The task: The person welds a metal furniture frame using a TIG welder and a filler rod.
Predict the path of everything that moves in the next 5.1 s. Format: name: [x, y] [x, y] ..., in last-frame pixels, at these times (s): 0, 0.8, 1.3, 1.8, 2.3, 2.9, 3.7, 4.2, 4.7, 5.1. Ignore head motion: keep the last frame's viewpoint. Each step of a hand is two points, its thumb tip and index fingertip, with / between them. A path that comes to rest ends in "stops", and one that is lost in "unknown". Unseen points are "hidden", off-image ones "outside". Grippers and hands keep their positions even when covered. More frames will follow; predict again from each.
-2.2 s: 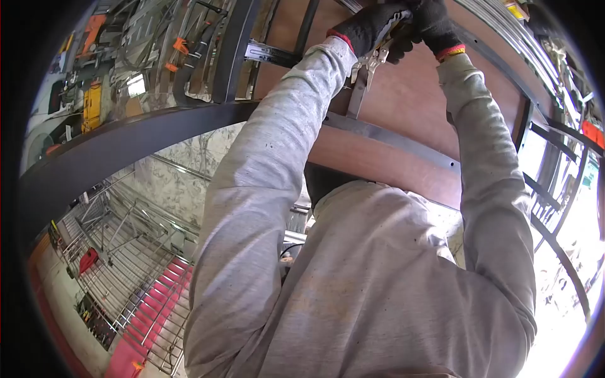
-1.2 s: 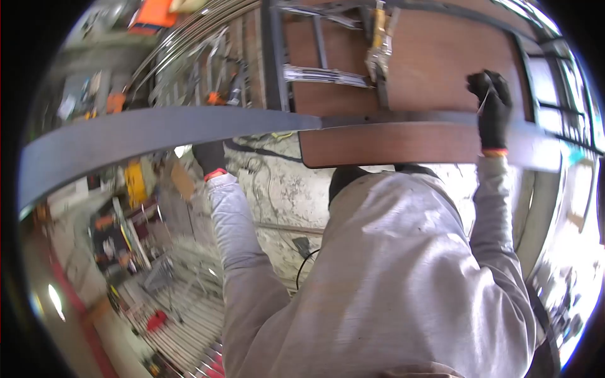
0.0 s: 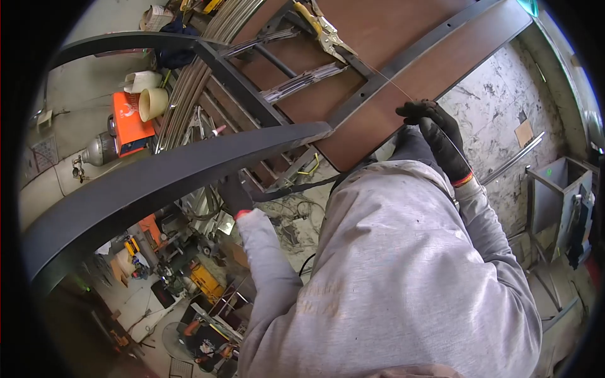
TIG welding torch with pink nozzle: [221, 156] [299, 129] [310, 103] [303, 90] [308, 80] [288, 101] [270, 180] [349, 111] [337, 93] [336, 91]
thin metal filler rod: [430, 118] [428, 150] [411, 147] [412, 140] [411, 139] [452, 143] [424, 151] [416, 147] [406, 144] [396, 136]
left hand: [230, 167]/[227, 163] [294, 159]/[290, 145] [303, 133]/[303, 125] [292, 128]/[290, 116] [296, 120]/[288, 99] [267, 139]/[270, 122] [259, 207]/[254, 182] [347, 136]/[337, 119] [343, 102]/[340, 102] [342, 101]/[338, 103]
right hand: [426, 117]/[408, 107] [427, 145]/[409, 125] [394, 138]/[389, 128] [403, 127]/[392, 120] [400, 126]/[390, 118] [458, 150]/[448, 135] [416, 139]/[405, 126] [402, 134]/[398, 124] [390, 128]/[388, 119] [382, 116]/[376, 99]

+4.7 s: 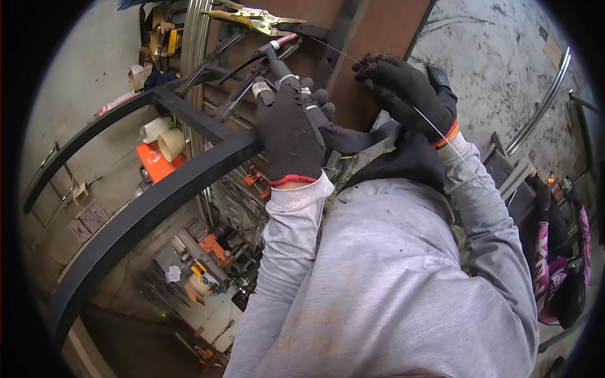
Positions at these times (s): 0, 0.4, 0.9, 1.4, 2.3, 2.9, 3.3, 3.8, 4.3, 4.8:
thin metal filler rod: [402, 97] [387, 92] [391, 87] [389, 85] stops
left hand: [291, 82]/[297, 82] [291, 81]/[297, 83] [299, 86]/[301, 84] [298, 80]/[298, 80] [278, 77]/[286, 77] [278, 77]/[286, 78] [283, 75]/[286, 77] [277, 76]/[287, 76] [283, 77]/[288, 78] [283, 75]/[287, 76]
right hand: [373, 85]/[363, 76] [360, 75]/[342, 58] [356, 70]/[335, 59] stops

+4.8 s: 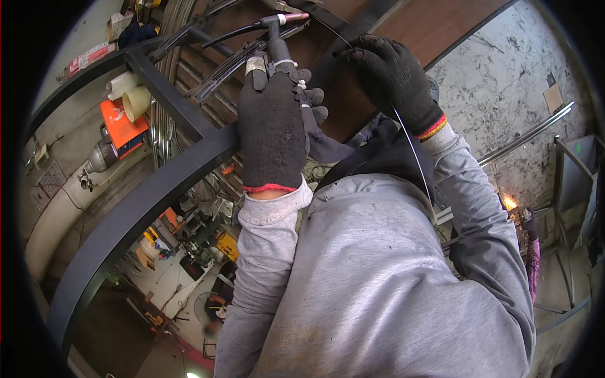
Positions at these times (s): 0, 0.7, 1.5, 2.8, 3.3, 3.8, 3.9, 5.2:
TIG welding torch with pink nozzle: [281, 55] [281, 56] [281, 54] [414, 119] [432, 121] [431, 102] [434, 102] [417, 105]
thin metal filler rod: [389, 99] [389, 99] [391, 101] [465, 86] [469, 76] [468, 69] [469, 71] [448, 76]
silver metal clamp: hidden hidden hidden [176, 107] [181, 102] [148, 105] [147, 101] [155, 68]
left hand: [286, 68]/[287, 65] [283, 68]/[287, 66] [287, 67]/[288, 65] [183, 118]/[157, 114] [192, 115]/[177, 112] [144, 106]/[129, 91] [145, 102]/[127, 87] [161, 86]/[140, 69]
right hand: [360, 73]/[349, 53] [361, 74]/[350, 54] [358, 72]/[346, 53] [513, 81]/[471, 60] [520, 99]/[481, 71] [508, 65]/[463, 46] [509, 67]/[463, 47] [494, 67]/[455, 55]

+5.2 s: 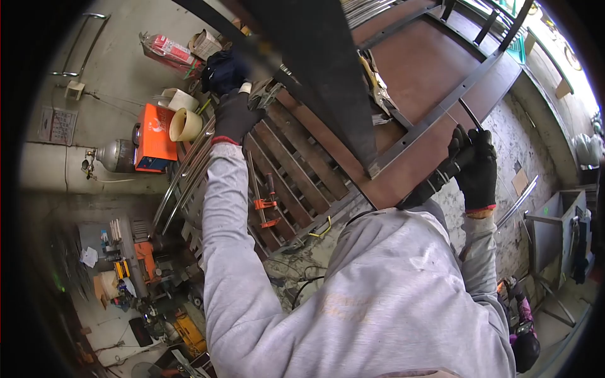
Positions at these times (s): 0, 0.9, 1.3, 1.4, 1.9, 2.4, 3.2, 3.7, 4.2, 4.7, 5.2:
TIG welding torch with pink nozzle: [460, 159] [458, 164] [451, 166] [449, 166] [432, 176] [433, 143] [393, 133] [390, 131] stops
thin metal filler rod: [473, 144] [470, 147] [474, 158] [472, 160] [454, 169] [463, 183] [438, 171] stops
left hand: [262, 113]/[251, 88] [255, 107]/[253, 100] [260, 109]/[253, 95] [265, 122]/[256, 111] [417, 208]/[411, 186] [437, 169]/[432, 160] [401, 144]/[393, 145] [396, 144]/[392, 144] [398, 146]/[391, 146] stops
right hand: [488, 136]/[475, 134] [486, 138]/[474, 135] [481, 139]/[467, 139] [476, 140]/[461, 138] [453, 147]/[433, 146] [449, 173]/[443, 159] [421, 155]/[418, 144] [418, 158]/[414, 145] [417, 158]/[414, 146] unknown

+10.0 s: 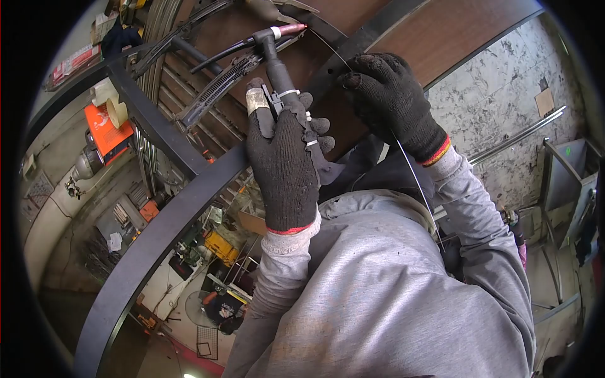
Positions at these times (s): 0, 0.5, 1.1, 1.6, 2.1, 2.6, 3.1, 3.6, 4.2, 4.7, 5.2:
right hand: [356, 100]/[347, 78] [357, 97]/[347, 80] [356, 101]/[346, 78] [356, 101]/[346, 78] [356, 102]/[345, 78] [355, 102]/[345, 79] [355, 101]/[346, 78] [356, 101]/[346, 78] [355, 100]/[346, 79] [354, 90]/[341, 73] [353, 88]/[337, 68]

